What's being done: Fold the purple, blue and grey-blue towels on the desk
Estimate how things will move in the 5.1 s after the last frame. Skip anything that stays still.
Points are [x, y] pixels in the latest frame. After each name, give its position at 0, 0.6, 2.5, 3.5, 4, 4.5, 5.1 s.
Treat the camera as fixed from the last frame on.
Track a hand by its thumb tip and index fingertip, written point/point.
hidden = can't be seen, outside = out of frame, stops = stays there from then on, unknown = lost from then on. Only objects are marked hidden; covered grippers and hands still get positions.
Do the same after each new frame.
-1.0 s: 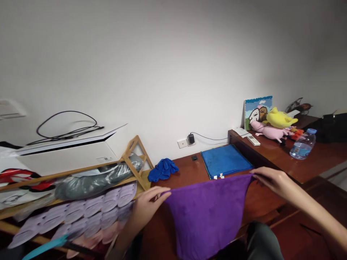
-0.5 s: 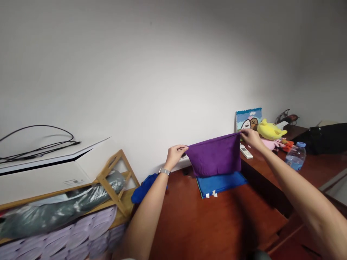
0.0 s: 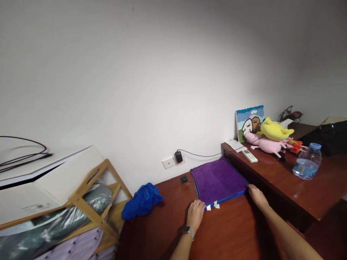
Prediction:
purple towel: [219, 180] [215, 190] stops
bright blue towel: [142, 201] [142, 201] outside outside outside outside outside
left hand: [204, 201]/[206, 205] [199, 227]/[203, 217] [110, 259]/[117, 249] outside outside outside/[131, 253] outside

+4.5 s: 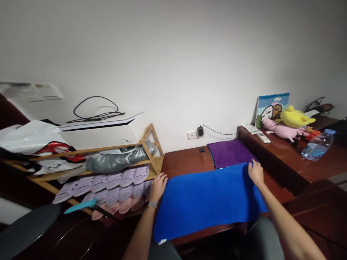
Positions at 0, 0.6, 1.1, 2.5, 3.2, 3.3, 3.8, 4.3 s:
left hand: [168, 180]/[171, 178] [166, 199]/[165, 194] [172, 193]/[172, 185] [170, 189]/[168, 181] [172, 187]/[170, 180] [176, 187]/[174, 180] [173, 189]/[171, 181] [193, 185]/[193, 177]
right hand: [250, 164]/[250, 161] [235, 185]/[233, 178] [212, 184]/[212, 176] [225, 178]/[224, 172] [225, 179]/[224, 172] [210, 184]/[208, 176] [244, 177]/[244, 171] [209, 180]/[208, 173]

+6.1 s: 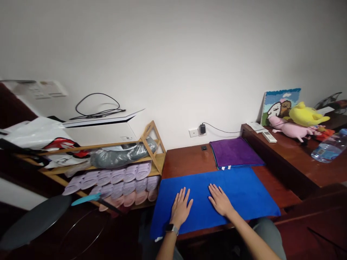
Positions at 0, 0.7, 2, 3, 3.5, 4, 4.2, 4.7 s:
bright blue towel: [210, 199] [210, 199] [210, 199] [210, 199] [208, 197] [216, 198] [214, 199] [183, 214]
left hand: [189, 200]/[188, 190] [189, 184]/[189, 176] [172, 185]/[168, 178] [168, 192]/[166, 185] [266, 216]/[264, 208] [280, 223]/[280, 219] [266, 226]/[266, 223] [159, 229]/[157, 222]
right hand: [211, 197]/[209, 186] [217, 180]/[216, 173] [247, 176]/[247, 170] [250, 174]/[250, 170] [250, 169]/[250, 170] [252, 168]/[252, 170] [250, 168]/[249, 167] [172, 174]/[171, 175]

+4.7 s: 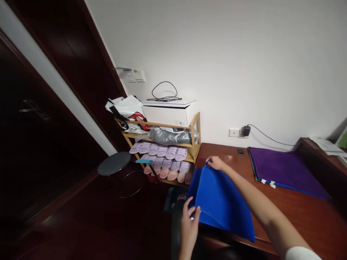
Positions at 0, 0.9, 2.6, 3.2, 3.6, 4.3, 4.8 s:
bright blue towel: [221, 204] [209, 200] [230, 195] stops
right hand: [209, 163]/[207, 163] [197, 166]/[195, 167] [219, 180]/[215, 175] [244, 204]/[247, 193] [246, 198]/[247, 191] [258, 178]/[251, 174] [258, 178]/[251, 174]

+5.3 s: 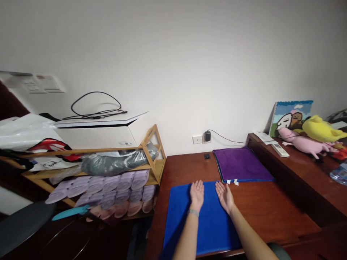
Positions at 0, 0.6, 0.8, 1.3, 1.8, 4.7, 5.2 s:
left hand: [193, 182]/[197, 178] [194, 183]/[197, 177] [208, 182]/[213, 179] [163, 191]/[166, 184] [186, 208]/[188, 200] unknown
right hand: [226, 182]/[219, 181] [226, 182]/[219, 181] [225, 182]/[219, 181] [226, 181]/[220, 179] [227, 200]/[221, 196] unknown

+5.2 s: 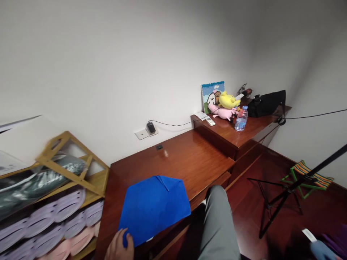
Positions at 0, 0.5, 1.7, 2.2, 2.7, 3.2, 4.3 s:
left hand: [128, 235]/[127, 229] [128, 241]/[128, 232] [150, 196]/[151, 191] [118, 203]/[120, 197] [130, 193]/[132, 187] [146, 180]/[149, 176] [110, 226]/[111, 216]

